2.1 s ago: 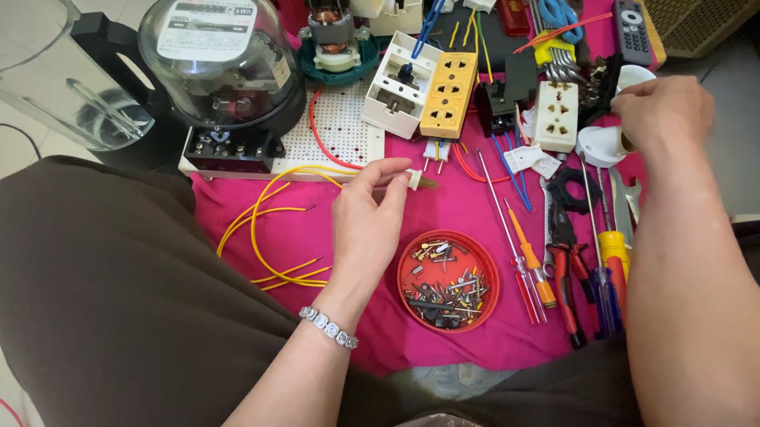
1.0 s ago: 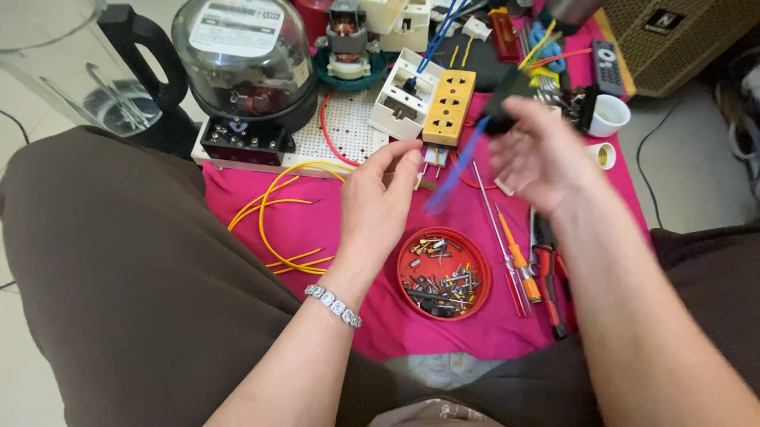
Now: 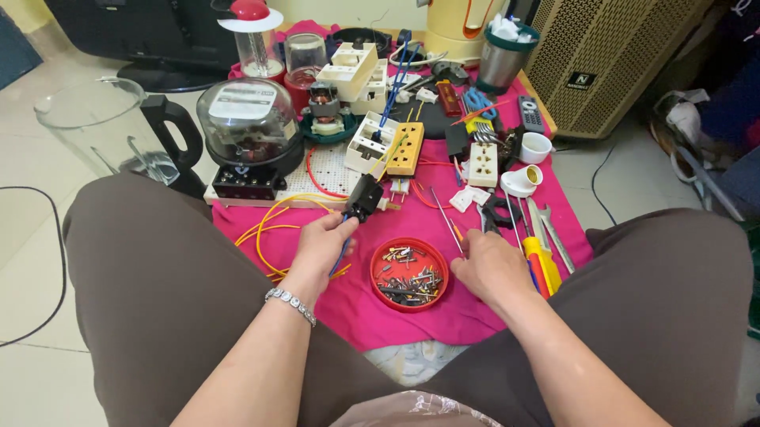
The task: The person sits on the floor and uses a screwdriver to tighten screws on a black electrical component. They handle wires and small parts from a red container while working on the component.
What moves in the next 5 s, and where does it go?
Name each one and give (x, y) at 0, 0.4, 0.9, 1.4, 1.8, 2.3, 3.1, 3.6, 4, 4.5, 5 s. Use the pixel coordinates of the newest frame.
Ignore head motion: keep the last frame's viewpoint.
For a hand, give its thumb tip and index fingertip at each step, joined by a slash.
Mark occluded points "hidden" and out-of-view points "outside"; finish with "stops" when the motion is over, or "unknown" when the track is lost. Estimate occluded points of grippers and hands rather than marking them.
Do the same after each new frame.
black circuit breaker with wires: (363, 198) (359, 194) (366, 197) (369, 199) (373, 195) (371, 190) (357, 188) (360, 186) (351, 184) stops
long red-handled screwdriver: (454, 232) (490, 243) (425, 264) (424, 280) (421, 274) (420, 264) (422, 266) (420, 272) (422, 268) (419, 271) (405, 247)
short blue wire: (341, 251) (335, 256) hidden hidden hidden hidden (309, 277) hidden hidden hidden hidden
left hand: (355, 221)/(347, 219) (354, 216)/(347, 210) (350, 222)/(350, 202) (346, 221)/(350, 196) (347, 218)/(350, 191) (345, 213)/(347, 189) (334, 180)/(351, 192) (346, 180)/(358, 195) (340, 177)/(348, 192) stops
right hand: (461, 262)/(467, 251) (504, 245)/(488, 239) (434, 281)/(423, 262) (437, 275)/(414, 264) (428, 278)/(405, 265) (427, 273)/(406, 263) (438, 272)/(412, 265) (431, 283)/(404, 266) (426, 281)/(404, 258) (430, 279)/(410, 270) (430, 277)/(411, 244)

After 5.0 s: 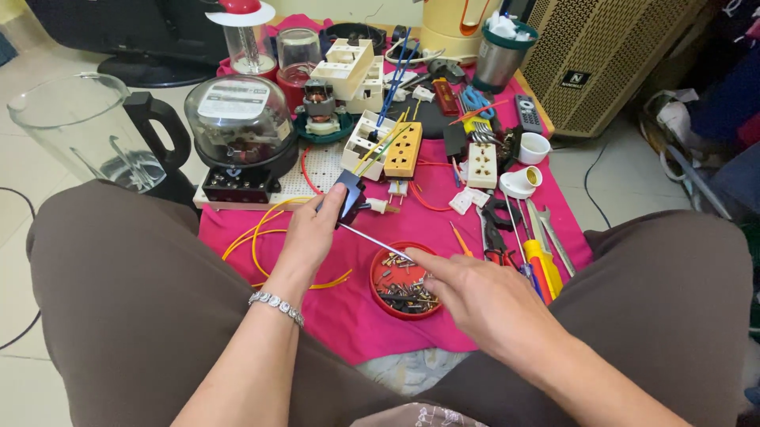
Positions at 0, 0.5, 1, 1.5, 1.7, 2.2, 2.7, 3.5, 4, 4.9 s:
black circuit breaker with wires: (348, 197) (347, 192) (348, 196) (349, 201) (326, 191) (325, 186) (305, 187) (317, 201) (326, 212) (322, 213)
long red-handled screwdriver: (406, 256) (427, 282) (419, 266) (437, 258) (437, 255) (372, 248) (500, 249) (576, 240) (528, 249) (594, 223)
short blue wire: hidden hidden hidden (324, 304) (341, 266) (352, 260) (477, 259) (484, 264) stops
blue-handled screwdriver: (525, 266) (525, 266) (525, 266) (525, 266) (525, 266) (525, 266) (525, 266) (525, 266) (530, 277) (567, 241)
left hand: (337, 189)/(343, 204) (334, 186)/(345, 203) (334, 189)/(344, 206) (319, 191)/(349, 216) (297, 186)/(342, 194) (294, 186)/(343, 186) (281, 191)/(316, 197) (292, 200)/(328, 203) (303, 211)/(336, 212) (300, 210)/(331, 212)
right hand: (434, 288)/(413, 254) (445, 282)/(419, 280) (443, 296)/(424, 264) (451, 278)/(442, 256) (447, 282)/(439, 273) (354, 275)/(361, 267) (480, 273)/(485, 273) (554, 261)/(570, 271) (518, 258)/(531, 255) (578, 235)/(578, 242)

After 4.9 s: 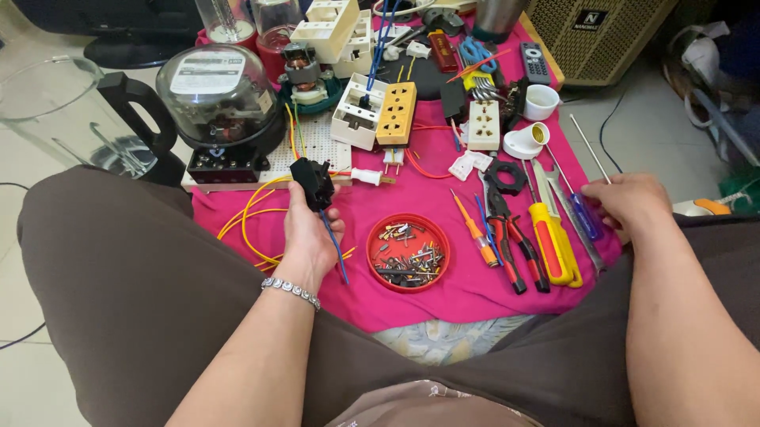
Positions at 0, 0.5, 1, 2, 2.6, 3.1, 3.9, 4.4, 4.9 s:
long red-handled screwdriver: (606, 177) (596, 191) (592, 179) (593, 184) (565, 209) (630, 202) (625, 180) (598, 175) (599, 173)
blue-handled screwdriver: (575, 198) (569, 206) (573, 191) (560, 198) (544, 191) stops
yellow and red screwdriver: (540, 218) (540, 218) (540, 218) (540, 218) (536, 225) (588, 232) (596, 201) (572, 190) (565, 183)
right hand: (589, 191)/(588, 198) (565, 208)/(589, 201) (568, 192)/(595, 186) (567, 197)/(582, 193) (533, 230)/(560, 238) (609, 217)/(624, 236) (605, 198)/(622, 217) (582, 189)/(586, 197) (578, 181)/(580, 189)

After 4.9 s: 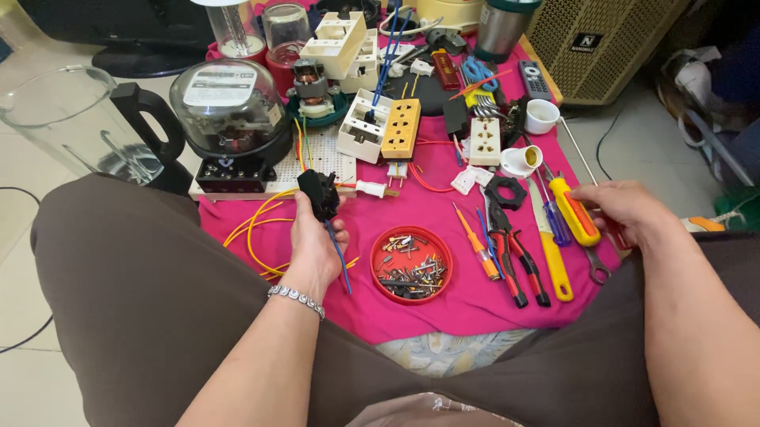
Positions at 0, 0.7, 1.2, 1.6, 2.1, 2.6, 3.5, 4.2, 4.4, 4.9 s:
long red-handled screwdriver: (597, 187) (594, 187) (530, 228) (566, 217) (567, 223) (544, 218) (494, 221) (524, 213) (524, 222) (489, 231)
short blue wire: (488, 240) (488, 240) (488, 240) (488, 240) (488, 240) (488, 240) (486, 206) (508, 243) stops
red and black pliers: (502, 234) (502, 234) (500, 232) (532, 226) (531, 234) (530, 233) (527, 283) stops
right hand: (577, 195)/(578, 202) (581, 193)/(578, 201) (513, 247)/(521, 244) (541, 245)/(553, 242) (540, 246)/(558, 252) (520, 231)/(526, 234) (488, 236)/(510, 234) (514, 223)/(522, 230) (515, 233)/(520, 235) (478, 241)/(491, 238)

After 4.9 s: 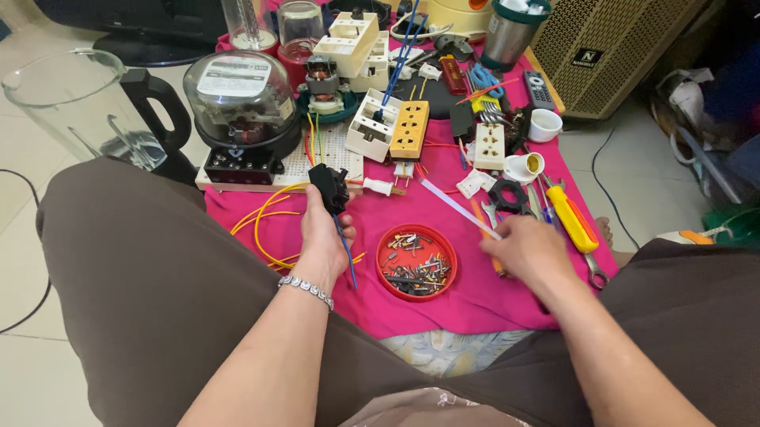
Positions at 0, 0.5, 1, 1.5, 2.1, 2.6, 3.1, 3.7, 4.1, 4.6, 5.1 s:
black circuit breaker with wires: (329, 189) (330, 187) (331, 188) (330, 186) (330, 187) (328, 186) (330, 177) (349, 175) (356, 169) (361, 172) (365, 178)
long red-handled screwdriver: (494, 235) (533, 199) (527, 183) (534, 209) (511, 226) (497, 220) (442, 263) (444, 256) (455, 254) (453, 271) (450, 270)
short blue wire: (512, 249) (512, 249) (512, 249) (512, 249) (511, 250) (515, 232) stops
small orange tester screwdriver: (484, 232) (525, 211) (521, 186) stops
left hand: (306, 185)/(334, 192) (308, 186)/(338, 193) (309, 184)/(338, 193) (308, 182)/(339, 190) (307, 185)/(335, 192) (307, 181)/(336, 188) (305, 174)/(346, 166) (311, 168)/(349, 189) (320, 157)/(347, 192) (327, 160)/(357, 194) (335, 163)/(357, 201)
right hand: (483, 244)/(495, 242) (518, 210)/(530, 208) (521, 195)/(526, 193) (524, 219)/(529, 219) (507, 234)/(512, 235) (494, 247)/(491, 215) (451, 278)/(429, 258) (454, 272)/(438, 253) (466, 271)/(448, 244) (462, 256)/(443, 265) (458, 265)/(447, 273)

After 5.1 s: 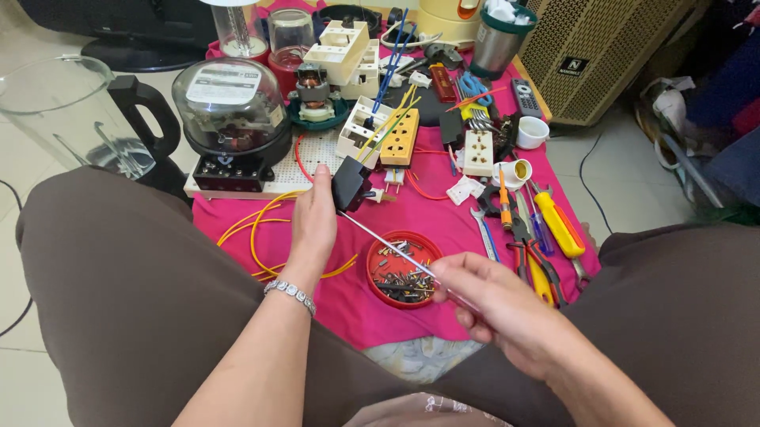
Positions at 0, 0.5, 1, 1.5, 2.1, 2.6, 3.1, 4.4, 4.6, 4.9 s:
long red-handled screwdriver: (433, 275) (431, 289) (425, 278) (421, 273) (416, 273) (420, 279) stops
right hand: (440, 270)/(430, 277) (444, 264)/(429, 293) (442, 264)/(426, 289) (435, 268)/(417, 280) (422, 284)/(401, 266) (433, 280)/(403, 270) (431, 284)/(416, 270) (431, 288)/(419, 275) stops

